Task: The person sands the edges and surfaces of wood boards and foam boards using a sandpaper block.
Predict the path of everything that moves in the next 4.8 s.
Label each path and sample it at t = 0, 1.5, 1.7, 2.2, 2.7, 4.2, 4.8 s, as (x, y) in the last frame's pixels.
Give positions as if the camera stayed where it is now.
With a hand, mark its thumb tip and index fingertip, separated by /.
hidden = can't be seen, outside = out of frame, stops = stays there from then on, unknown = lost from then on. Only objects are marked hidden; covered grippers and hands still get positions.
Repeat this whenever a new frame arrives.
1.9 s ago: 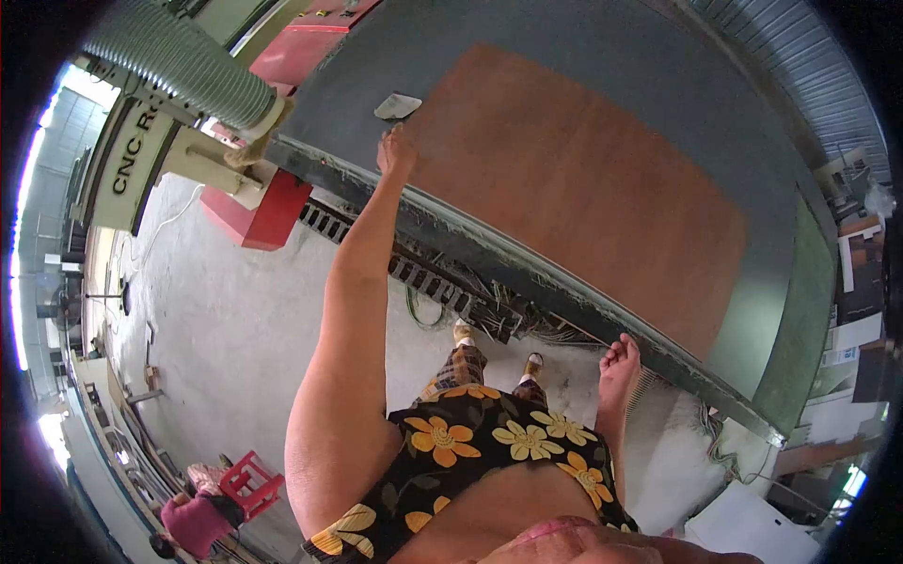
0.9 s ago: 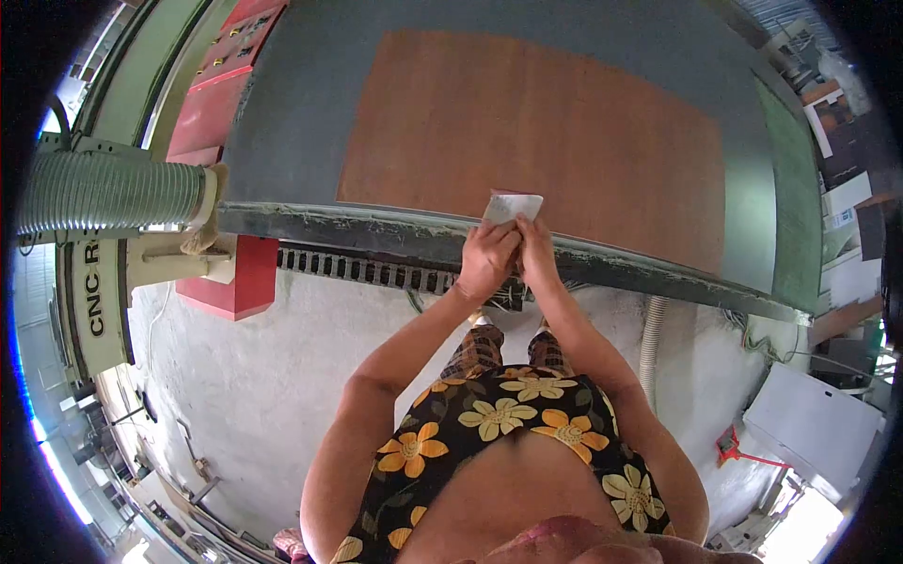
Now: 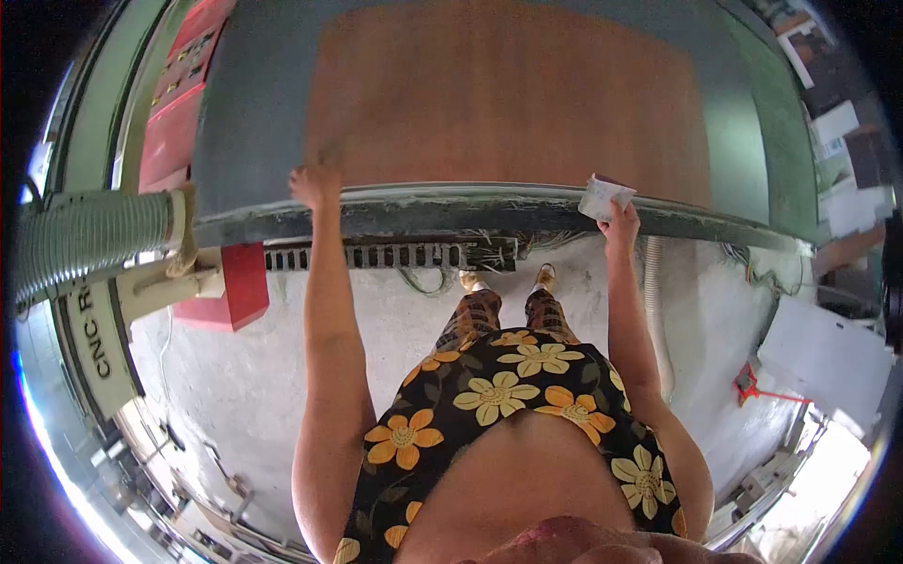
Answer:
folded sandpaper block: (605, 199) (707, 195) (710, 193) (758, 189) (809, 120) (696, 18) (461, 1)
large brown wood board: (508, 99) (514, 126) (510, 123) (516, 138) (521, 75) (471, 43) (478, 43)
left hand: (326, 161)/(308, 169) (348, 232)/(332, 239) (351, 232)/(336, 239) (331, 272)/(315, 255) (248, 241)/(254, 227) (172, 187)/(170, 190) (170, 158)/(168, 165)
right hand: (613, 198)/(614, 193) (714, 190)/(719, 192) (717, 187)/(720, 188) (764, 186)/(760, 184) (817, 126)/(812, 125) unknown

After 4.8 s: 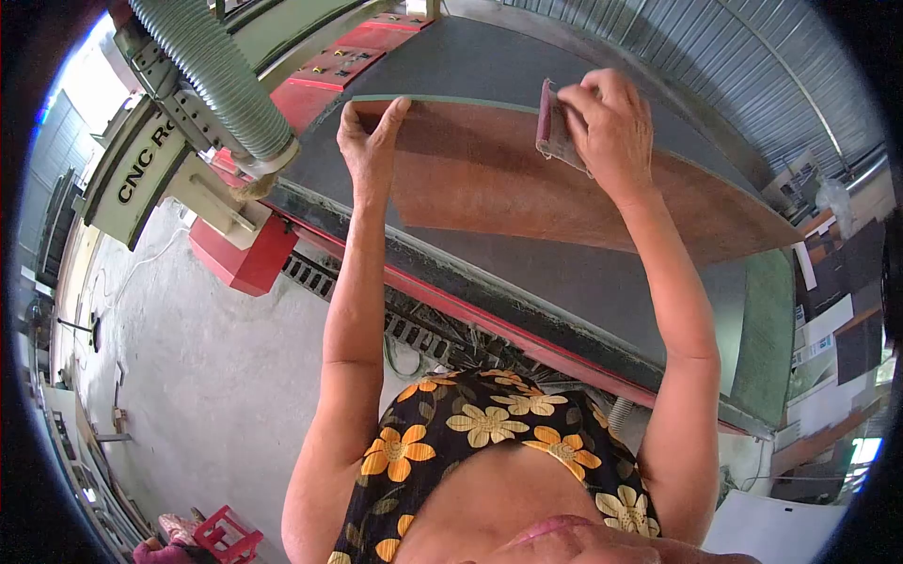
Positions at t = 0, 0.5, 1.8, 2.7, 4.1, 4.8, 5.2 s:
folded sandpaper block: (560, 130) (520, 110) (446, 69) (428, 88) (572, 122) (703, 172) (758, 196)
large brown wood board: (543, 183) (597, 186) (575, 177) (570, 177) (585, 199) (680, 211) (655, 199)
left hand: (403, 101)/(388, 104) (403, 103)/(389, 105) (414, 104)/(400, 91) (411, 109)/(399, 98) (404, 147)/(400, 144) (542, 116)/(522, 70) (540, 106)/(511, 82)
right hand: (566, 109)/(568, 91) (501, 138)/(507, 97) (441, 100)/(439, 82) (419, 103)/(434, 66) (582, 128)/(574, 103) (710, 171)/(709, 160) (765, 202)/(765, 186)

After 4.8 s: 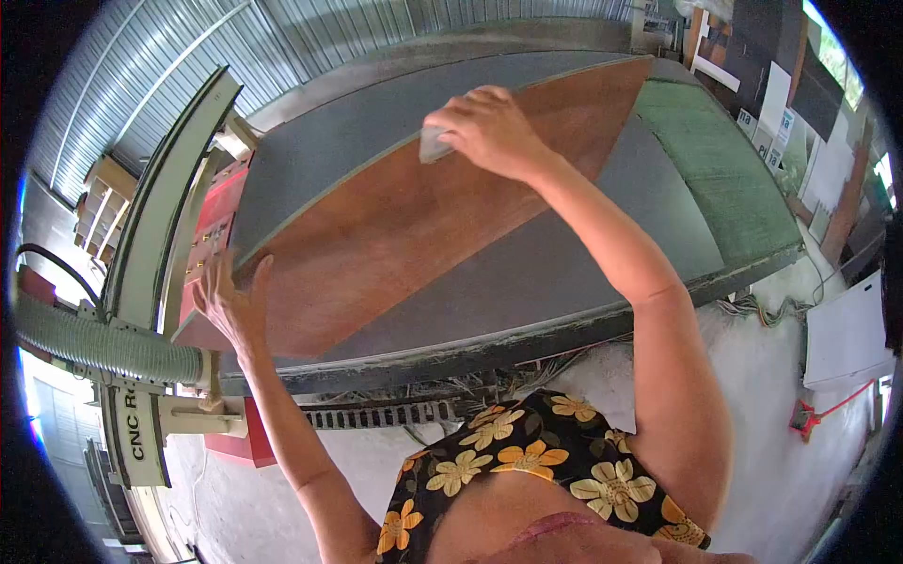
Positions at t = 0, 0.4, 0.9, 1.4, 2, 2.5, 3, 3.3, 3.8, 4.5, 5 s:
folded sandpaper block: (436, 142) (554, 79) (564, 82) (569, 76) (489, 78) (329, 170) (266, 228) (209, 276) (175, 309) (502, 68) (604, 44)
large brown wood board: (444, 204) (454, 190) (462, 183) (453, 185) (407, 218) (342, 257) (305, 285) (328, 260) (333, 255) (398, 209) (416, 205)
left hand: (261, 262)/(220, 251) (259, 251)/(232, 254) (254, 251)/(229, 261) (251, 255)/(221, 259) (264, 240)/(231, 248) (263, 240)/(234, 246) (218, 309)/(191, 324) (224, 310)/(218, 306) (224, 311)/(216, 306) (221, 309)/(216, 304) (216, 314)/(214, 310)
right hand: (443, 134)/(433, 123) (568, 77)/(552, 62) (572, 81)/(559, 63) (566, 82)/(564, 55) (488, 95)/(482, 68) (320, 180)/(313, 164) (263, 233)/(249, 216) (211, 282)/(199, 271) (187, 315)/(172, 307) (506, 89)/(489, 66) (602, 48)/(595, 32)

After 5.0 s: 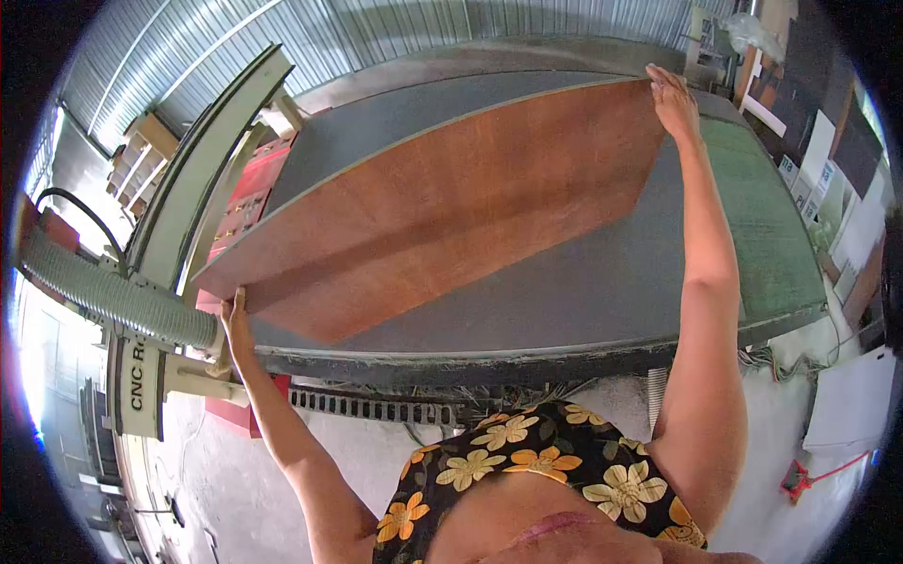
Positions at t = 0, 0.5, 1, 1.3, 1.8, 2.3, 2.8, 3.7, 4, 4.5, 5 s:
folded sandpaper block: (657, 76) (527, 94) (272, 214) (426, 123) (576, 86) (607, 91) (699, 98) (748, 104) (758, 79) (764, 172) (659, 461)
large brown wood board: (451, 211) (431, 217) (434, 213) (429, 219) (455, 210) (517, 201) (534, 186) (563, 176) (519, 190) (427, 382) (465, 529)
left hand: (239, 288)/(237, 283) (243, 287)/(238, 277) (246, 284)/(243, 279) (245, 280)/(240, 273) (231, 255)/(185, 276) (533, 135)/(506, 102) (529, 139)/(500, 116) (558, 125)/(513, 96) (521, 116)/(457, 120) (329, 483)/(265, 464) (394, 520)/(378, 519)
right hand: (655, 80)/(650, 63) (522, 109)/(514, 87) (275, 238)/(263, 225) (423, 136)/(412, 115) (572, 93)/(568, 78) (606, 99)/(602, 83) (695, 97)/(700, 84) (742, 92)/(737, 86) (759, 41)/(749, 39) (726, 34)/(726, 26) (588, 474)/(637, 405)

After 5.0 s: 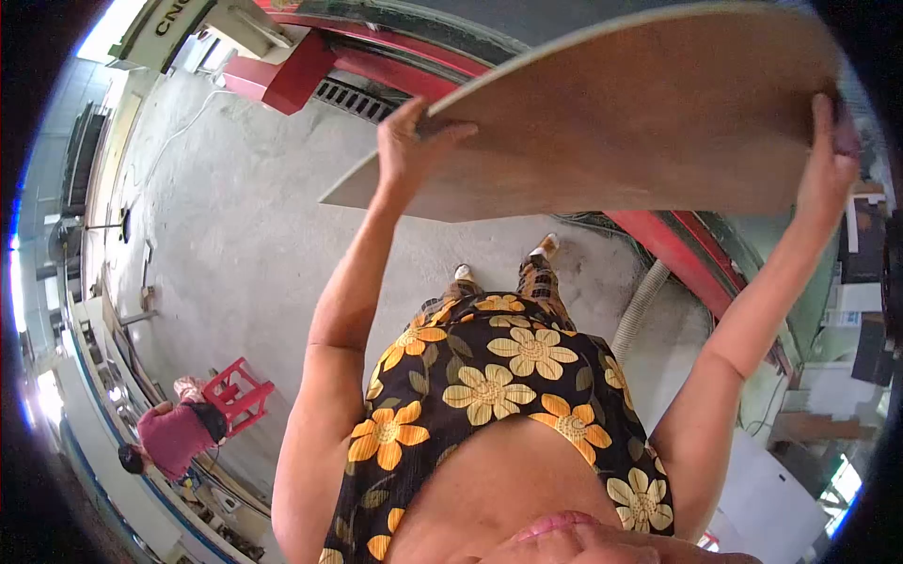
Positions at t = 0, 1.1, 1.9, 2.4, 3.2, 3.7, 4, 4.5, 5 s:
folded sandpaper block: (844, 130) (596, 201) (467, 183) (403, 190) (503, 183) (658, 183) (651, 186) (666, 215) (574, 233)
large brown wood board: (621, 134) (559, 207) (538, 205) (513, 202) (512, 201) (530, 200) (561, 214) (603, 232) (539, 235)
left hand: (470, 129)/(444, 124) (494, 211)/(483, 195) (437, 186)/(430, 170) (437, 186)/(425, 166) (432, 176)/(428, 165) (426, 179)/(423, 160) (578, 187)/(589, 128) (625, 210)/(615, 191) (499, 219)/(487, 211)
right hand: (814, 93)/(830, 91) (594, 206)/(597, 182) (479, 190)/(463, 165) (416, 186)/(398, 161) (525, 186)/(505, 153) (670, 194)/(667, 168) (663, 195)/(663, 175) (659, 224)/(677, 199) (571, 240)/(584, 212)

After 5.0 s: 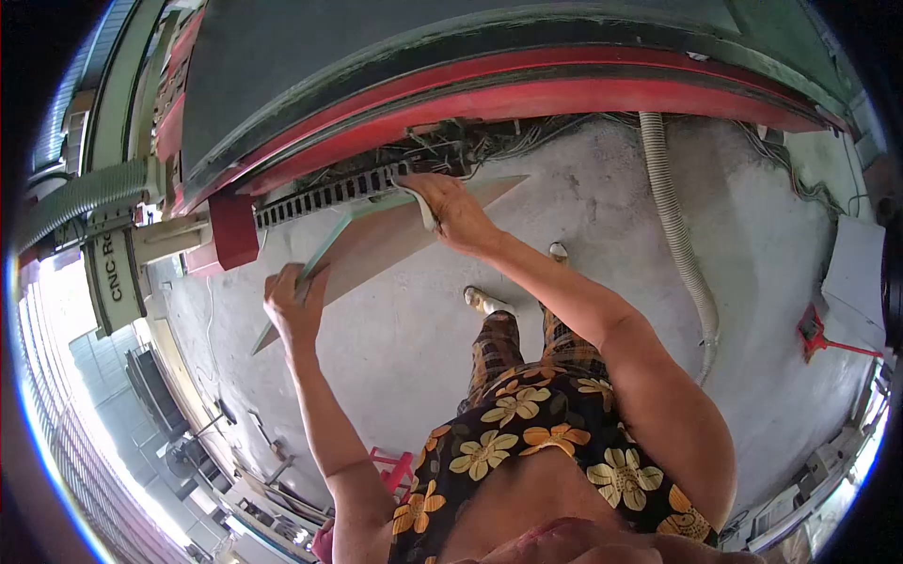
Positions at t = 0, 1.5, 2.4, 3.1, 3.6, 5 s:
folded sandpaper block: (419, 204) (340, 290) (392, 262) (412, 274) (460, 227) (332, 228)
large brown wood board: (381, 243) (308, 329) (317, 325) (354, 316) (360, 296) (300, 333)
left hand: (324, 271)/(309, 274) (249, 373)/(245, 373) (260, 375)/(253, 377) (269, 375)/(267, 376) (255, 370)/(259, 372) (297, 271)/(247, 248)
right hand: (429, 211)/(404, 180) (349, 289)/(323, 277) (390, 267)/(391, 262) (416, 275)/(411, 273) (471, 231)/(452, 212) (360, 243)/(307, 217)

